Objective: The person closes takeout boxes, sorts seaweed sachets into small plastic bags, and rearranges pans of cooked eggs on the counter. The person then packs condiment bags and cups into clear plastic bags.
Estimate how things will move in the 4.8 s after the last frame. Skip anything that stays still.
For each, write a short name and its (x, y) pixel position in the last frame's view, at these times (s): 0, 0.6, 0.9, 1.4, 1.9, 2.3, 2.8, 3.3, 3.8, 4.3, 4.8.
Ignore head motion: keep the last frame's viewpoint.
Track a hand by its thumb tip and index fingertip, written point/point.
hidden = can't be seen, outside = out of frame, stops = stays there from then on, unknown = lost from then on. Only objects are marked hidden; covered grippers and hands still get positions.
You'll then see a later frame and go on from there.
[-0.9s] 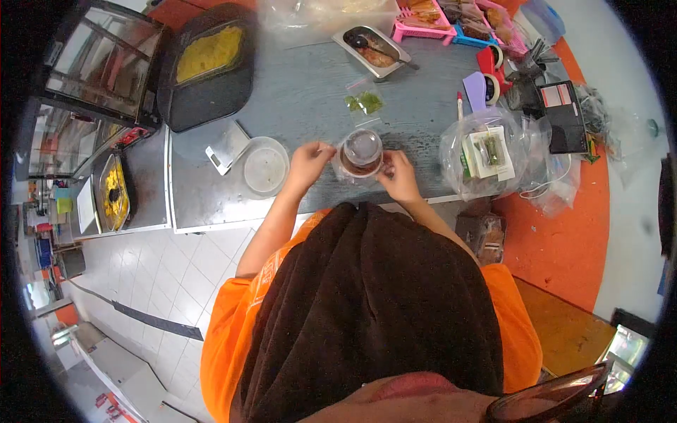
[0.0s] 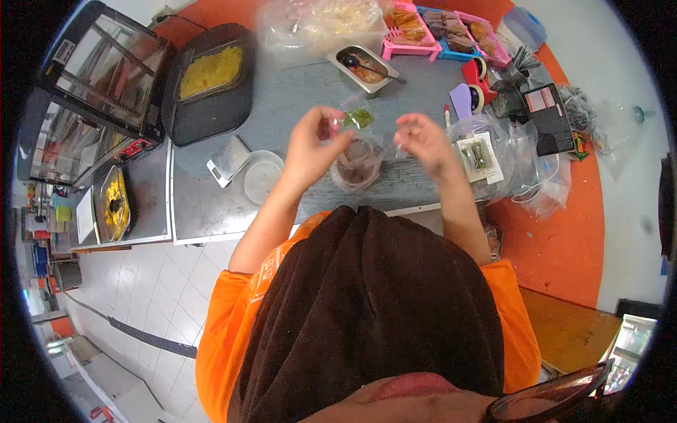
clear plastic bag with sauce cups: (358, 161) (361, 162) (367, 159) (365, 162) (365, 165) (378, 167) (371, 160) (362, 158) (402, 127) (411, 121) (411, 121)
left hand: (349, 136)/(340, 119) (353, 137)/(354, 105) (359, 138)/(348, 96) (361, 128)/(351, 111) (362, 133)/(363, 128) (367, 132)/(366, 130) (345, 109)/(343, 113) (360, 171)/(347, 132) (406, 148)/(386, 116) (401, 150)/(375, 141) (456, 192)/(439, 192)
right hand: (397, 139)/(397, 125) (395, 132)/(402, 93) (392, 132)/(387, 125) (371, 128)/(355, 109) (383, 120)/(372, 122) (368, 155)/(368, 152) (377, 185)/(377, 180) (413, 190)/(419, 167) (533, 91)/(533, 89) (517, 55)/(523, 60) (525, 53)/(526, 61)

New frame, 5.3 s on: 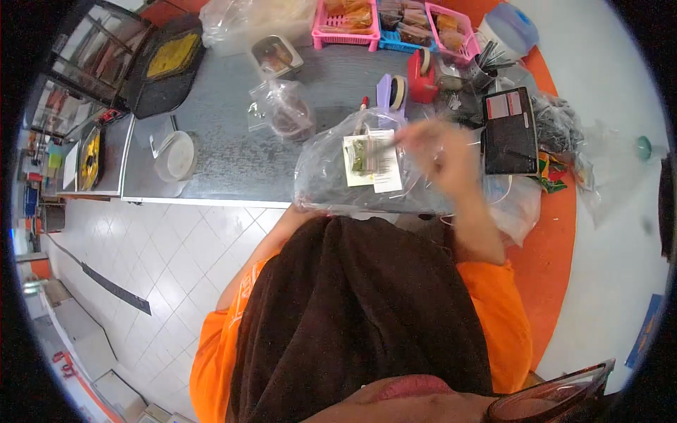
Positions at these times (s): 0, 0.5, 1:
dark wrapped plastic utensil: (385, 146) (330, 195) hidden
right hand: (411, 139)/(411, 132) (338, 216)/(345, 204) (333, 194)/(334, 190)

